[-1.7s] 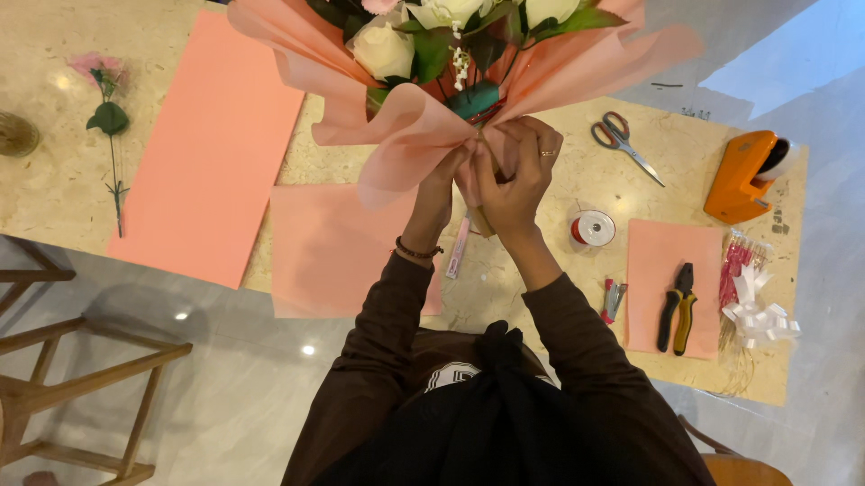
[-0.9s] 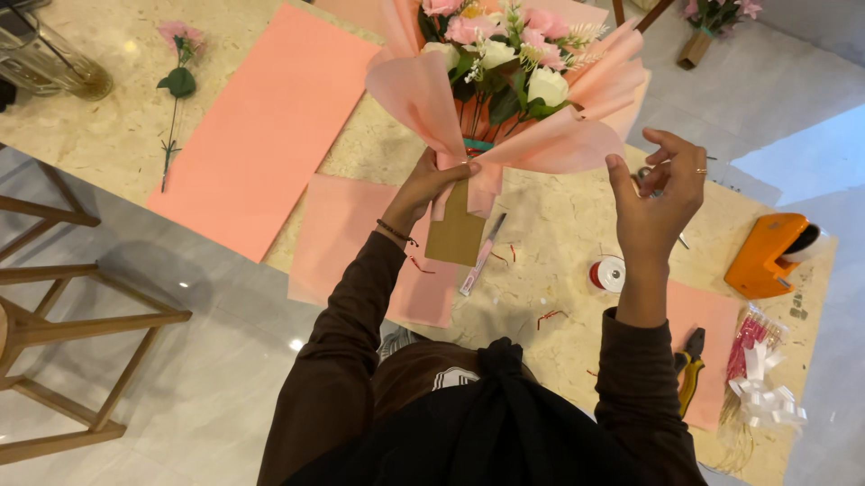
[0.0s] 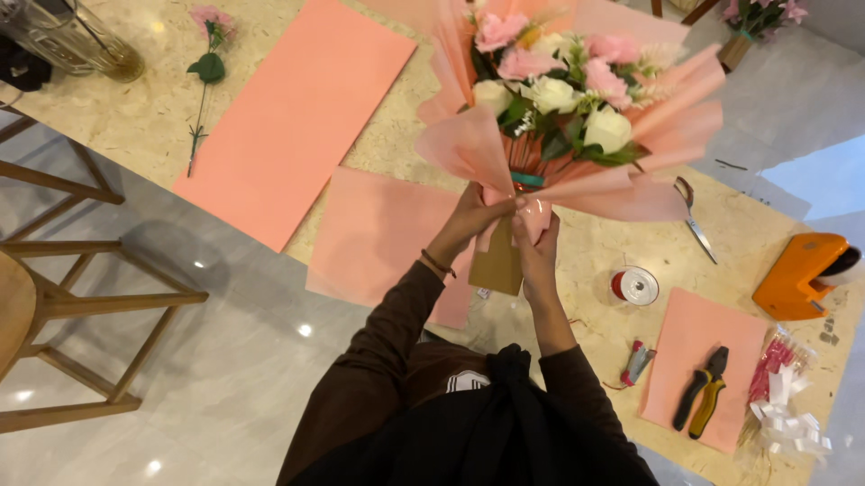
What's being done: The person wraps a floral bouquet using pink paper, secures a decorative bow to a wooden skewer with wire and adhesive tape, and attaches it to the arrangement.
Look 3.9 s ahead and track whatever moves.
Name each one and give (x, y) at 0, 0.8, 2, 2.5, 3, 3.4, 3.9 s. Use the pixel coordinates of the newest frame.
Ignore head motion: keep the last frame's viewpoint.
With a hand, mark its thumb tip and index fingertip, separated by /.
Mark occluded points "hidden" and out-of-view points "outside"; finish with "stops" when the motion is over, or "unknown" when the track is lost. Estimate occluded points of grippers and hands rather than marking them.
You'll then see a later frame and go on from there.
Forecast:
flower bouquet wrapped in pink paper: (547, 124) (525, 167) (569, 192) stops
small translucent pink wrapping sheet: (385, 246) (385, 246) (390, 235) (387, 192) (402, 190) (388, 209) (387, 210)
left hand: (527, 207)/(509, 182) (420, 206)/(408, 163) (400, 264)/(393, 239) (367, 239)/(321, 226) (348, 191)/(350, 195) (341, 200)/(349, 194) (354, 210)/(359, 201)
right hand: (517, 224)/(537, 214) (493, 217)/(508, 218) (410, 198)/(414, 189) (476, 204)/(478, 193) (478, 209)/(497, 202) (465, 241)/(453, 227) (451, 254)/(442, 233)

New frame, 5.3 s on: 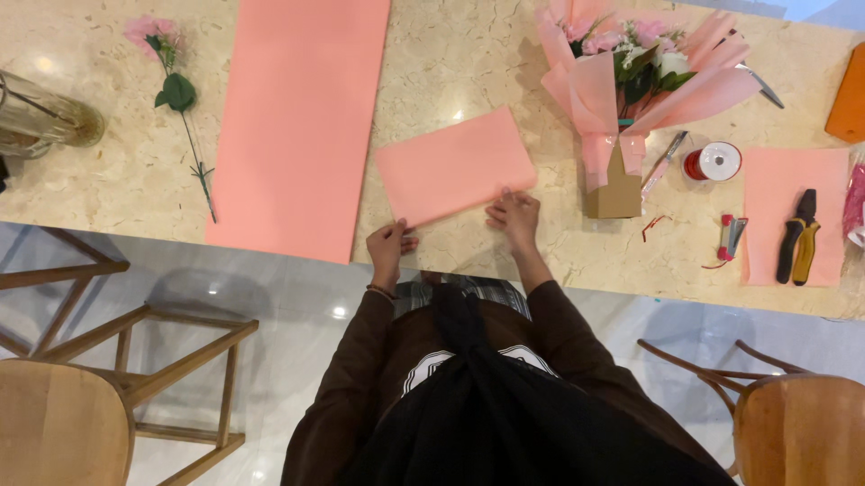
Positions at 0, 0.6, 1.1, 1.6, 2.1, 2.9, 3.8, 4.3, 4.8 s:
small translucent pink wrapping sheet: (456, 167) (468, 203) stops
left hand: (406, 224)/(412, 230) (440, 233)/(439, 232) (464, 199)/(455, 162) (465, 188)/(452, 151) (462, 167)/(446, 129) (452, 157)/(447, 127) (450, 159)/(450, 136) (449, 163)/(448, 135) (473, 170)/(473, 134)
right hand: (504, 186)/(518, 197) (497, 184)/(512, 141) (493, 146)/(493, 113) (483, 137)/(485, 137) (494, 135)/(493, 136) (496, 136)/(498, 134) (494, 141)/(501, 136) stops

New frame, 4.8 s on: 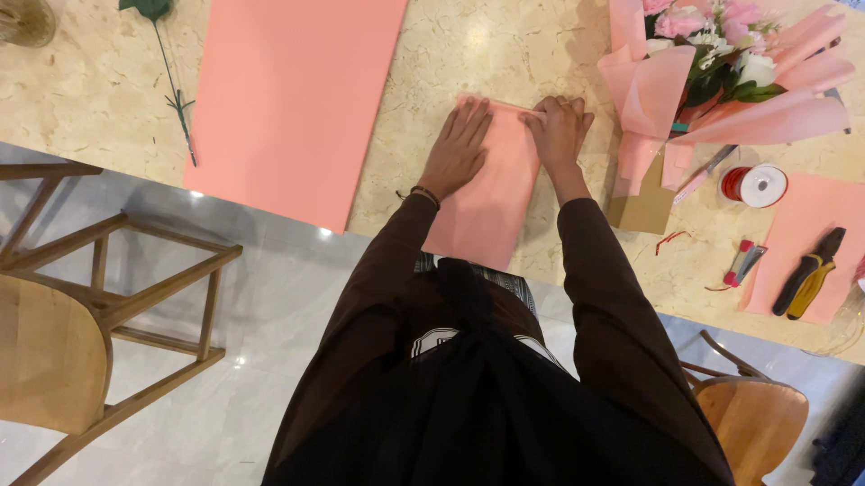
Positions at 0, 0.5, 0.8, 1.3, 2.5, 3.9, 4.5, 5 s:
pink utility knife: (704, 174) (704, 174) (704, 174) (704, 174) (704, 174) (733, 193) (508, 320) (509, 296)
left hand: (496, 151)/(504, 109) (504, 155)/(503, 107) (505, 159)/(505, 110) (504, 158)/(505, 110) (509, 182)/(523, 120) (504, 231)/(526, 161) (505, 244)/(537, 163) (505, 244)/(532, 168)
right hand: (522, 119)/(533, 114) (522, 119)/(533, 114) (522, 120)/(533, 115) (521, 119)/(531, 115) (517, 141)/(549, 111) (711, 198)/(720, 197) (502, 322)/(500, 326) (504, 303)/(506, 300)

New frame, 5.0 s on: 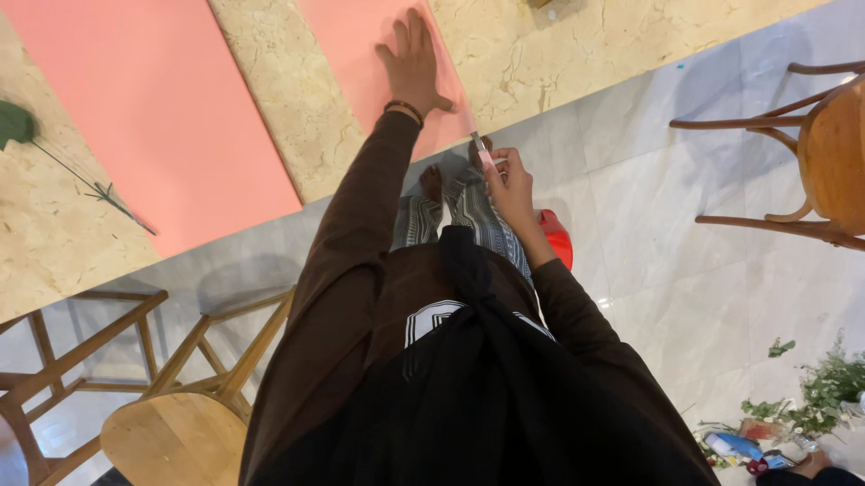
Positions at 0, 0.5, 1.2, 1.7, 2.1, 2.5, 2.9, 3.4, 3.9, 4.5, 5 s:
small translucent pink wrapping sheet: (385, 70) (385, 65) (383, 58) (384, 63) (376, 51) (390, 46) (400, 49) (370, 65) (376, 56) (372, 59) (366, 63)
pink utility knife: (484, 155) (483, 147) (457, 78) outside outside outside outside outside (509, 75) (489, 48) outside
left hand: (459, 113)/(421, 12) (468, 129)/(423, 13) (464, 131)/(423, 10) (466, 136)/(424, 15) (452, 117)/(428, 11) (444, 75)/(408, 33) (423, 74)/(411, 47) (454, 26)/outside (472, 27)/outside (472, 28)/outside (472, 31)/outside
right hand: (486, 167)/(489, 163) (488, 158)/(491, 152) (459, 83)/(467, 91) outside (385, 16)/outside outside (487, 37)/(494, 33) (499, 30)/(508, 12) (513, 105)/(519, 98) (496, 79)/(500, 69) outside

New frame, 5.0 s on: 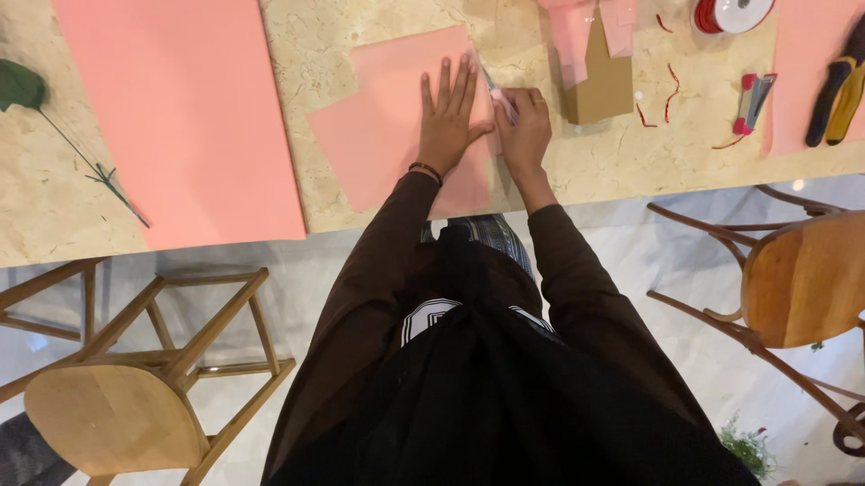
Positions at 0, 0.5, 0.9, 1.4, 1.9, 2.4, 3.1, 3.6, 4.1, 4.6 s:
small translucent pink wrapping sheet: (403, 128) (401, 126) (402, 127) (477, 110) (433, 127) (425, 125) (431, 130) (451, 123) (452, 138) (447, 139)
pink utility knife: (497, 94) (519, 63) stops
left hand: (507, 128)/(482, 61) (483, 112)/(471, 59) (478, 110)/(464, 50) (437, 160)/(442, 123) (403, 150)/(390, 103) (399, 141)/(395, 120) (401, 141)/(387, 101) (409, 125)/(423, 122) (422, 126)/(422, 141) (413, 136)/(409, 129)
right hand: (498, 98)/(501, 91) (496, 110)/(503, 85) (472, 112)/(482, 118) (543, 108)/(553, 101) (420, 154)/(418, 138) (412, 148)/(407, 140) (443, 136)/(452, 112) (457, 130)/(468, 106) (459, 136)/(488, 100) (454, 132)/(485, 93)

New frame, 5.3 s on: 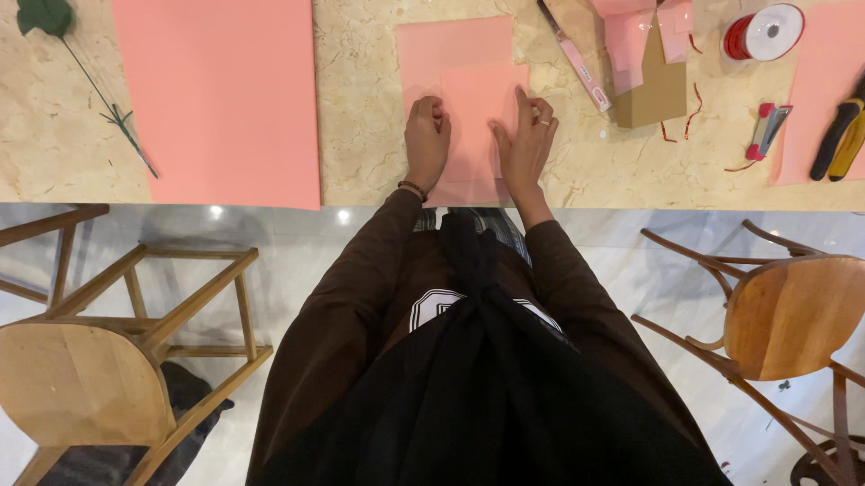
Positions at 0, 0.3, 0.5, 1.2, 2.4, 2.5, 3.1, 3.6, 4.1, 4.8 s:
pink utility knife: (576, 59) (576, 59) (576, 59) (576, 59) (531, 229) (530, 226) (529, 200) (536, 180) (581, 73) (595, 88)
left hand: (447, 114)/(448, 101) (447, 115)/(449, 101) (448, 115)/(449, 99) (507, 129)/(525, 95) (530, 161)/(538, 65) (531, 161)/(540, 66) (527, 168)/(539, 62) (527, 169)/(537, 59) (529, 171)/(526, 59) (497, 142)/(490, 65)
right hand: (488, 116)/(521, 83) (488, 114)/(518, 84) (486, 116)/(517, 85) (517, 133)/(522, 109) (533, 244)/(539, 234) (532, 242)/(539, 229) (529, 205)/(537, 197) (535, 184)/(542, 177) (586, 91)/(604, 60) (495, 157)/(532, 121)

